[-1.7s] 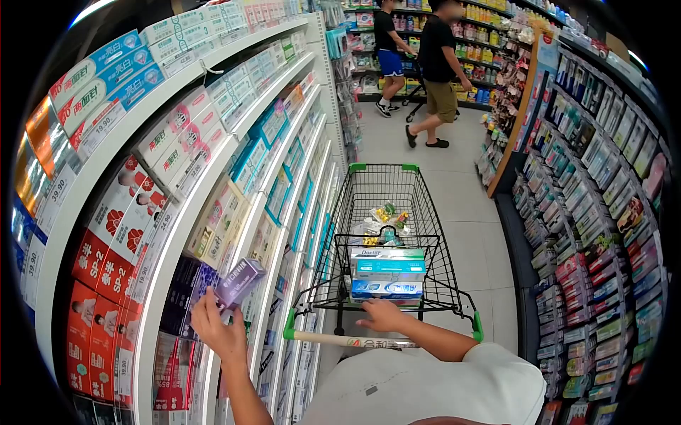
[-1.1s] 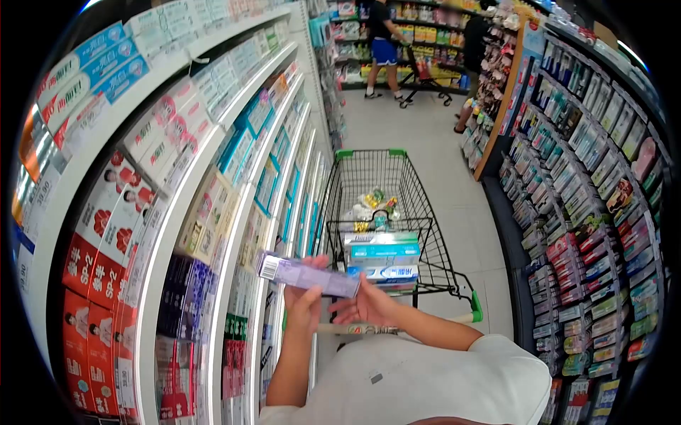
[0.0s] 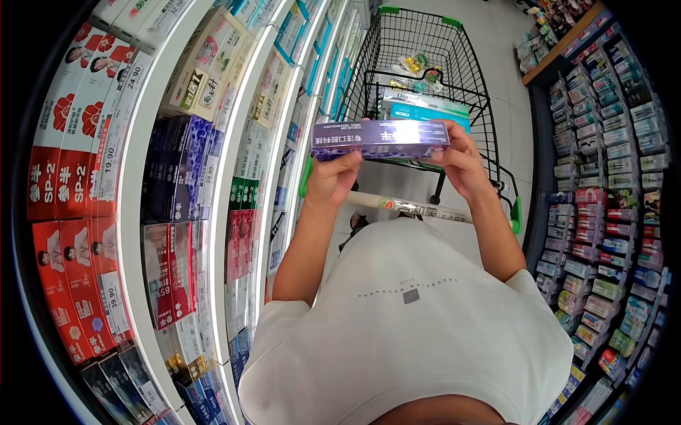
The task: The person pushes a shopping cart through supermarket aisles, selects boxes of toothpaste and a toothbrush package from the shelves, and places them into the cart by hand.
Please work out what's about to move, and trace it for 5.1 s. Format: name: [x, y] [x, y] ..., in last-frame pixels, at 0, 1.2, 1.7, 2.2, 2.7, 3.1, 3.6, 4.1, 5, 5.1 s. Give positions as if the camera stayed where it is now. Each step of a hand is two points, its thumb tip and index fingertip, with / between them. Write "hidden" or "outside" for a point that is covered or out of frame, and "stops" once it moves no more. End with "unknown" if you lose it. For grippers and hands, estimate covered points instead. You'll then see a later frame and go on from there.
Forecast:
purple toothpaste box: [380, 138] [422, 103] [413, 136] [430, 92] stops
black wire shopping cart with green corners: [417, 106] [419, 110] [422, 109] [424, 104] [427, 96] [427, 80] [424, 47] [425, 17] outside outside
left hand: [355, 156]/[347, 128] [381, 185]/[367, 170] [381, 184]/[368, 172] [384, 172]/[379, 153] [423, 174]/[413, 168] [419, 152]/[416, 151] [418, 98]/[412, 95] [413, 49]/[406, 47] [422, 4]/[420, 4] [424, 0]/outside
right hand: [438, 156]/[430, 124] [438, 120]/[447, 105] [433, 153]/[436, 132] [419, 182]/[425, 162] [429, 169]/[431, 168] [429, 152]/[432, 149] [426, 95]/[426, 96] [419, 49]/[422, 50] [430, 7]/[430, 7] [430, 5]/[431, 4]

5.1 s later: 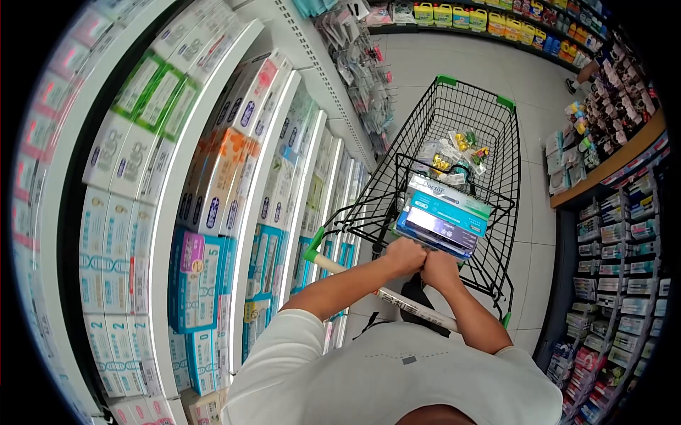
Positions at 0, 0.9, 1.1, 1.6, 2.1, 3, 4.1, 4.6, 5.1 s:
black wire shopping cart with green corners: [451, 184] [479, 130] [486, 121] [502, 106] [528, 117] [564, 145] [573, 117] [578, 110] [575, 103]
left hand: [415, 263]/[411, 260] [444, 190]/[440, 188] [446, 172]/[442, 171] [451, 136]/[450, 135] [475, 123]/[474, 123] [506, 126]/[507, 127] [529, 87]/[529, 88] [537, 84]/[537, 85] [537, 75]/[538, 78]
right hand: [425, 267]/[428, 259] [451, 198]/[452, 194] [453, 180]/[454, 178] [457, 141]/[461, 141] [481, 128]/[482, 129] [501, 126]/[509, 135] [527, 90]/[527, 96] [535, 86]/[534, 90] [533, 79]/[531, 82]

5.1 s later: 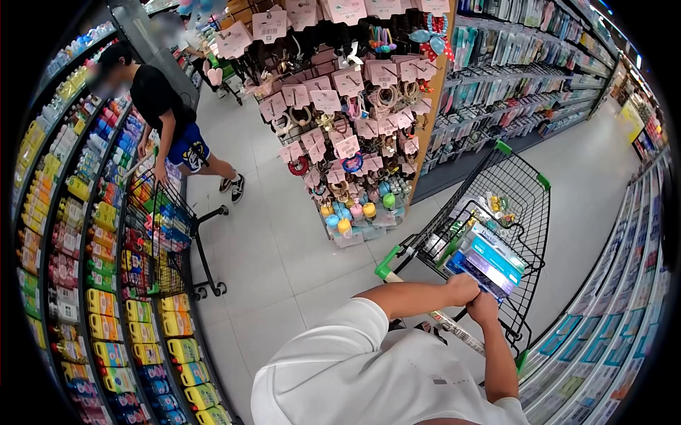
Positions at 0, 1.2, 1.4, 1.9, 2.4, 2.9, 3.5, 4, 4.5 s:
black wire shopping cart with green corners: [490, 234] [495, 235] [495, 235] [505, 226] [527, 216] [542, 216] [548, 206] [557, 189] [565, 185]
left hand: [464, 297]/[465, 296] [470, 296]/[471, 295] [472, 295]/[473, 296] [484, 285]/[484, 284] [498, 272]/[498, 270] [506, 265]/[503, 262] [521, 252]/[521, 246] [535, 228]/[533, 225] [541, 214]/[541, 211]
right hand: [470, 303]/[473, 304] [472, 300]/[477, 302] [475, 301]/[478, 301] [487, 292]/[488, 291] [500, 278]/[501, 277] [510, 272]/[510, 272] [523, 257]/[523, 257] [534, 237]/[533, 233] [544, 222]/[543, 222]

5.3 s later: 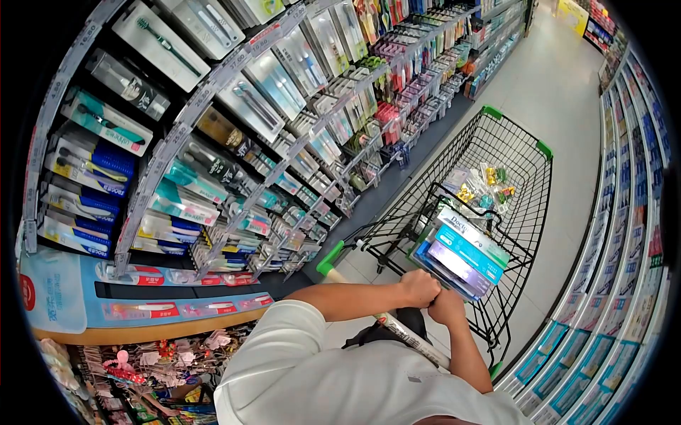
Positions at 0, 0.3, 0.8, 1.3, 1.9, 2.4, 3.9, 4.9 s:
black wire shopping cart with green corners: [472, 216] [480, 194] [489, 169] [498, 140] [505, 115] [512, 104] [538, 76] [548, 63]
left hand: [427, 297]/[427, 290] [439, 277]/[439, 268] [452, 246]/[452, 237] [470, 204]/[470, 197] [484, 166]/[484, 162] [495, 149]/[494, 147] [530, 103]/[527, 102] [539, 80]/[538, 79]
right hand: [433, 304]/[435, 299] [443, 285]/[446, 278] [458, 250]/[462, 248] [473, 212]/[476, 212] [486, 174]/[490, 178] [499, 158]/[500, 160] [534, 108]/[534, 110] [542, 83]/[542, 86]

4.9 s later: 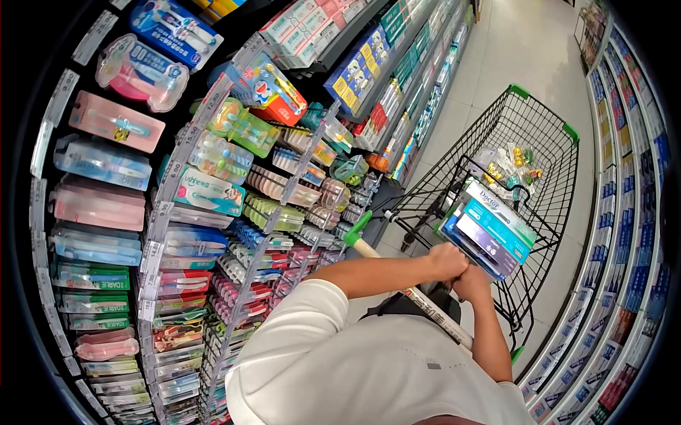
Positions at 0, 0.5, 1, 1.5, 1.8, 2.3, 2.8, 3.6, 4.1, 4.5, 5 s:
black wire shopping cart with green corners: [496, 195] [507, 163] [517, 130] [514, 103] [513, 82] [512, 59] [511, 53] [511, 37] [512, 26] [511, 19] [505, 9]
left hand: [452, 273]/[454, 264] [470, 241]/[470, 234] [494, 206]/[493, 198] [506, 173]/[502, 166] [513, 145]/[509, 141] [514, 108]/[511, 105] [514, 98]/[512, 95] [518, 76]/[515, 75] [520, 62]/[517, 59] [519, 51]/[515, 49] [514, 36]/[510, 34]
right hand: [456, 278]/[459, 276] [475, 248]/[478, 247] [501, 214]/[502, 214] [512, 182]/[512, 181] [519, 153]/[519, 154] [520, 116]/[520, 116] [519, 104]/[520, 104] [524, 81]/[523, 81] [525, 65]/[526, 66] [524, 54]/[524, 55] [518, 43]/[518, 43]

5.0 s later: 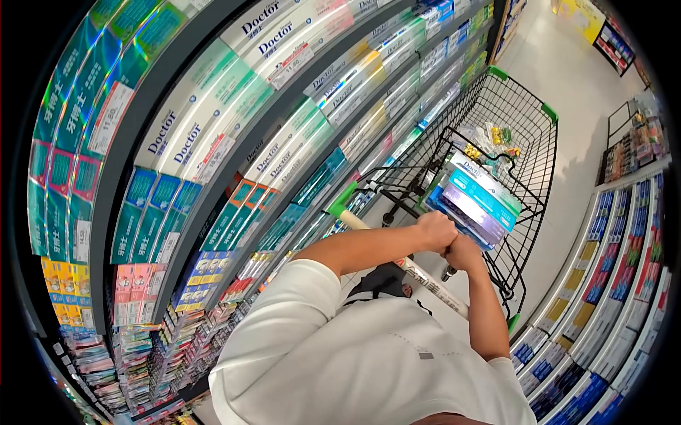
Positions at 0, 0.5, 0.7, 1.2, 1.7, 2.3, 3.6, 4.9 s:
black wire shopping cart with green corners: [482, 165] [490, 135] [493, 129] [509, 127] [508, 126] [508, 127] [508, 130] [517, 120]
left hand: [442, 248]/[441, 237] [460, 212]/[458, 203] [463, 202]/[461, 194] [474, 187]/[471, 182] [475, 188]/[475, 183] [470, 192]/[473, 188] [472, 192]/[474, 190] [481, 183]/[483, 177]
right hand: [446, 253]/[449, 250] [465, 217]/[467, 215] [471, 205]/[472, 204] [483, 197]/[483, 198] [485, 195]/[483, 196] [476, 198]/[480, 195] [477, 198]/[481, 199] [491, 188]/[493, 188]

